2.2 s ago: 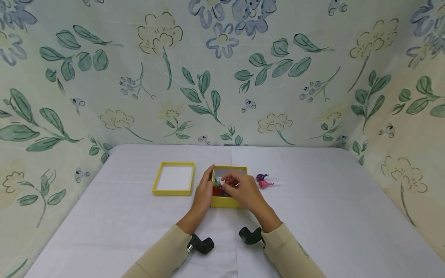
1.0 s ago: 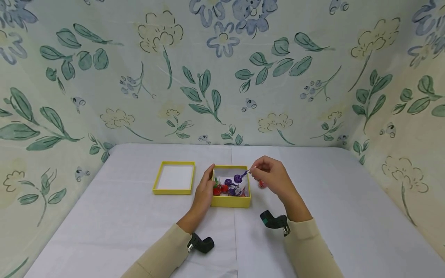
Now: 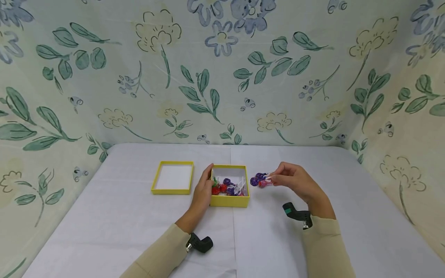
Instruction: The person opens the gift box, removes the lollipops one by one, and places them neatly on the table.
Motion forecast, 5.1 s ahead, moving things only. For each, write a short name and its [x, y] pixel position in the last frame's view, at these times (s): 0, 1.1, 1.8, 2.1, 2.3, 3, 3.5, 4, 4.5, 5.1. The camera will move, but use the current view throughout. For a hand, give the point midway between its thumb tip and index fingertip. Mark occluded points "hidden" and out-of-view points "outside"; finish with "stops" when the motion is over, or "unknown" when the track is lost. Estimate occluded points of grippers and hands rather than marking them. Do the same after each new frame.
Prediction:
purple lollipop: [256, 181] [265, 189] stops
right hand: [277, 178] [283, 187] [283, 189] [283, 190] [283, 190] [283, 189] [281, 181] [270, 177] [256, 174] [236, 170]

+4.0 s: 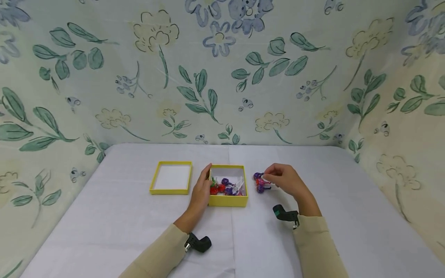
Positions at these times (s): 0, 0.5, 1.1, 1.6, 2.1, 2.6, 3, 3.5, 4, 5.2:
red lollipop: [214, 191] [214, 191] [214, 191] [214, 191] [214, 191] [214, 191] [214, 191] [214, 191] [214, 188] [225, 175]
right hand: [268, 177] [254, 174] [234, 170] [223, 174] [221, 177] [219, 178] [219, 180] [219, 183] [221, 179] [238, 164]

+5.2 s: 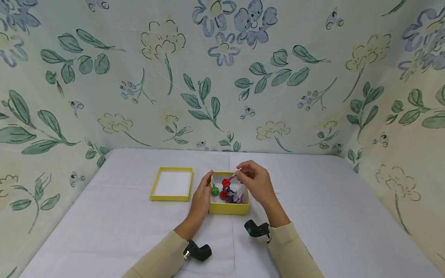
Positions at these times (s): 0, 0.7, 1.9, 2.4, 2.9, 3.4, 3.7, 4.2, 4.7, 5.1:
red lollipop: [227, 181] [247, 179] [255, 190] [260, 193] [263, 200] [264, 203] stops
right hand: [240, 171] [259, 165] [275, 189] [279, 194] [281, 201] [282, 202] [283, 201] [284, 204] [284, 205] [284, 202]

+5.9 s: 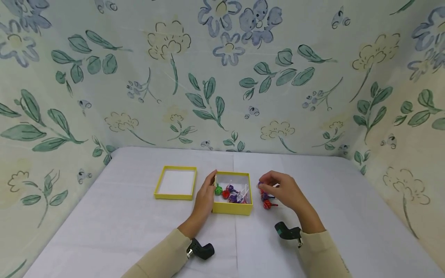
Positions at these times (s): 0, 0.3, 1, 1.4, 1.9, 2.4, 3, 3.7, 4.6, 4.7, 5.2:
red lollipop: [226, 195] [226, 195] [226, 195] [226, 195] [227, 194] [226, 193] [228, 190] [229, 186] [257, 194] [260, 197] [266, 204]
right hand: [263, 185] [248, 180] [236, 182] [233, 184] [235, 190] [235, 193] [238, 190] [244, 187] [275, 196] [278, 198] [284, 203]

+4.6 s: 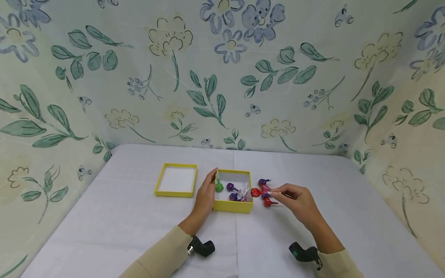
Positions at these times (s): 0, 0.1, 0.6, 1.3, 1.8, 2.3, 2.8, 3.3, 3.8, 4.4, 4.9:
red lollipop: [257, 192] [261, 195] [267, 202] [270, 209] [272, 212] stops
right hand: [276, 195] [279, 196] [284, 201] [287, 207] [289, 210] [289, 212] [290, 213] [289, 206] [271, 193] [236, 176] [225, 173]

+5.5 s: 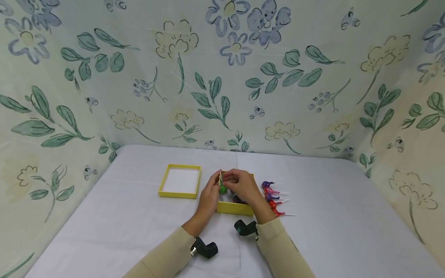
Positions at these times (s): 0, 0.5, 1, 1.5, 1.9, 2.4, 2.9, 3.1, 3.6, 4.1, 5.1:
green lollipop: [222, 188] [223, 190] [223, 189] [225, 183] [231, 175] [250, 176] [276, 174] [282, 175] [287, 178] [290, 179] [289, 187]
right hand: [226, 180] [225, 186] [226, 184] [231, 172] [241, 171] [264, 175] [291, 175] [297, 176] [301, 179] [304, 179] [303, 186]

